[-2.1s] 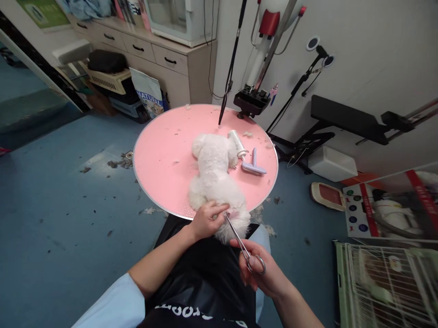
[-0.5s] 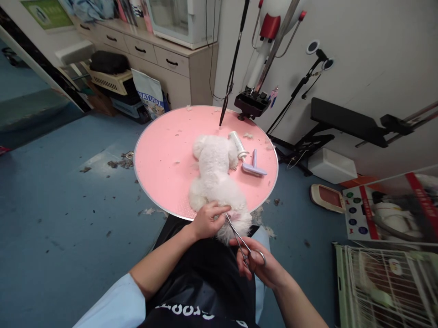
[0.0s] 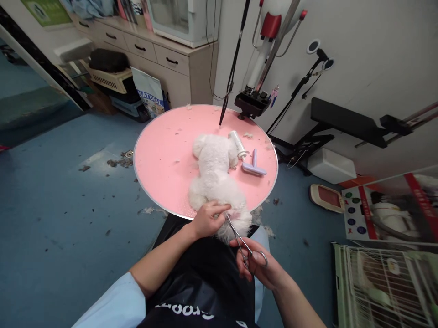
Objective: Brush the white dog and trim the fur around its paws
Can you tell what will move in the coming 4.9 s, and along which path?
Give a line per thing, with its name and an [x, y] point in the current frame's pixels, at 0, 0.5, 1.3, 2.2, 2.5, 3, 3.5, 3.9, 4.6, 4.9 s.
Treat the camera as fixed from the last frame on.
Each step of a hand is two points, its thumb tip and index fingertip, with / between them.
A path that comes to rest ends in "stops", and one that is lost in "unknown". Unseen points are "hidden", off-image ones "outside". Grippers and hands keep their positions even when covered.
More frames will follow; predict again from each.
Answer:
steel grooming forceps: [243, 244] [242, 243] [240, 245] [241, 246] [251, 252] [245, 249] [245, 241] [244, 243] [250, 247] [251, 247]
right hand: [252, 252]/[233, 243] [250, 253]/[233, 242] [247, 248]/[230, 236] [248, 247]/[231, 235] [258, 260]/[239, 241] [254, 262]/[235, 244] [256, 252]/[236, 238] [257, 250]/[236, 239] [264, 256]/[239, 248] [261, 258]/[239, 241]

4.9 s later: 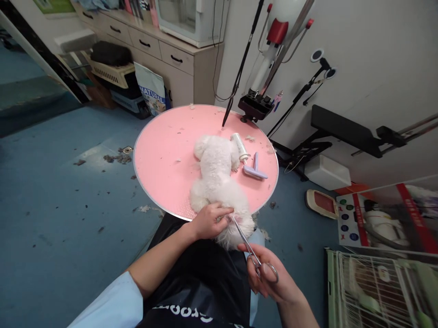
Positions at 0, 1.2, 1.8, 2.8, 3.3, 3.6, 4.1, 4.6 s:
steel grooming forceps: [252, 252] [250, 250] [246, 249] [237, 245] [232, 235] [229, 230] [225, 223] [227, 227]
left hand: [225, 218]/[234, 211] [225, 218]/[234, 211] [225, 218]/[234, 210] [228, 212]/[227, 218] [219, 205]/[218, 214] [190, 200]/[189, 209] [209, 210]/[213, 207] [214, 210]/[213, 213]
right hand: [263, 264]/[239, 245] [263, 258]/[239, 249] [258, 255]/[237, 246] [258, 267]/[231, 250] outside unknown

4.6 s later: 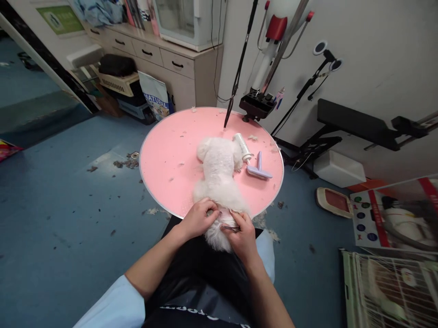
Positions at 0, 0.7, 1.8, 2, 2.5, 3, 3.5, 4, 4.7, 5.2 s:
steel grooming forceps: [231, 229] [230, 232] [229, 236] [229, 236] [229, 237] [227, 238] [252, 254] [249, 259] stops
left hand: [218, 211]/[217, 215] [217, 212]/[217, 217] [218, 215]/[219, 220] [218, 214]/[219, 218] [222, 215]/[224, 218] [188, 201]/[189, 195] [223, 218]/[226, 209] [229, 220]/[236, 209] [232, 219]/[239, 212] [232, 219]/[240, 211]
right hand: [223, 224]/[228, 210] [223, 226]/[229, 212] [223, 229]/[229, 215] [222, 230]/[229, 215] [222, 230]/[228, 216] [221, 230]/[227, 215] [248, 240]/[244, 230] [256, 271]/[233, 260] [249, 279]/[234, 256] [245, 283]/[235, 256]

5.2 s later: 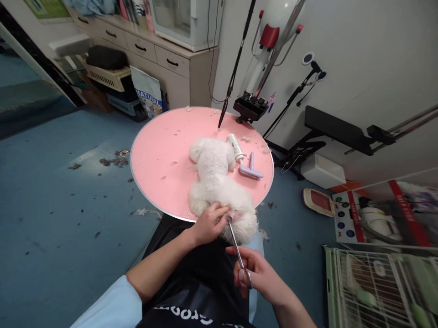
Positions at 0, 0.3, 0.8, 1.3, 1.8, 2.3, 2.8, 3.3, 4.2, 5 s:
steel grooming forceps: [238, 252] [239, 248] [242, 254] [243, 249] [240, 248] [243, 250] [246, 253] [246, 247] [246, 247] [246, 241]
right hand: [236, 275]/[226, 251] [236, 265]/[227, 247] [238, 270]/[230, 248] [243, 260]/[231, 245] [249, 243]/[229, 238] [247, 251]/[232, 242] [249, 255]/[234, 244] [257, 241]/[234, 239] [257, 239]/[234, 237] [253, 245]/[236, 233]

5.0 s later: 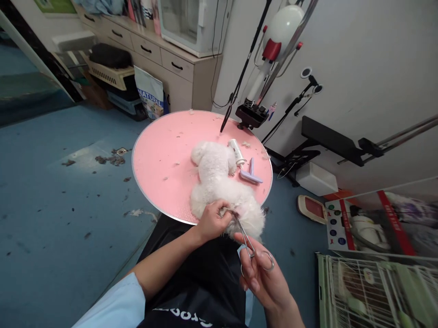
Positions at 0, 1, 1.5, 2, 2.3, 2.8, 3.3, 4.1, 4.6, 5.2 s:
steel grooming forceps: [249, 245] [236, 205] [225, 210] [225, 212] [223, 215] [223, 215] [224, 214] [243, 260] [240, 248] [241, 248]
fluffy white dog: [220, 190] [217, 187] [211, 188] [211, 189] [211, 190] [212, 191] [212, 191] [217, 188] stops
right hand: [256, 249]/[238, 236] [226, 218]/[232, 199] [216, 224]/[223, 206] [217, 226]/[224, 208] [217, 228]/[223, 209] [217, 228]/[223, 210] [217, 228]/[223, 210] [248, 279]/[238, 259] [237, 264]/[230, 247] [239, 265]/[230, 244]

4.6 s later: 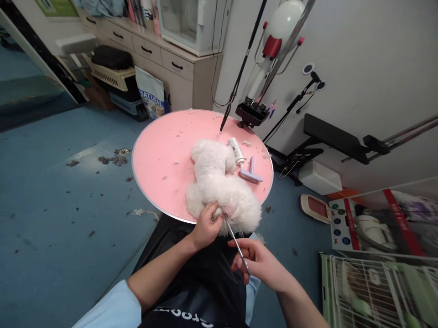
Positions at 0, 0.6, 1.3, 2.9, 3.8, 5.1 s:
steel grooming forceps: [238, 247] [240, 247] [249, 253] [210, 233] [232, 203] [233, 216]
white nozzle bottle: [237, 152] [237, 152] [237, 152] [237, 152] [252, 177] [240, 200]
fluffy white dog: [217, 187] [217, 186] [206, 178] [199, 188] stops
left hand: [221, 214]/[224, 206] [220, 213]/[224, 206] [228, 194]/[223, 188] [191, 208]/[191, 206] [202, 213]/[201, 207] [204, 216]/[202, 206]
right hand: [235, 264]/[229, 246] [237, 264]/[229, 243] [240, 244]/[237, 260] [205, 232]/[203, 237] [225, 195]/[223, 188] [243, 197]/[231, 198]

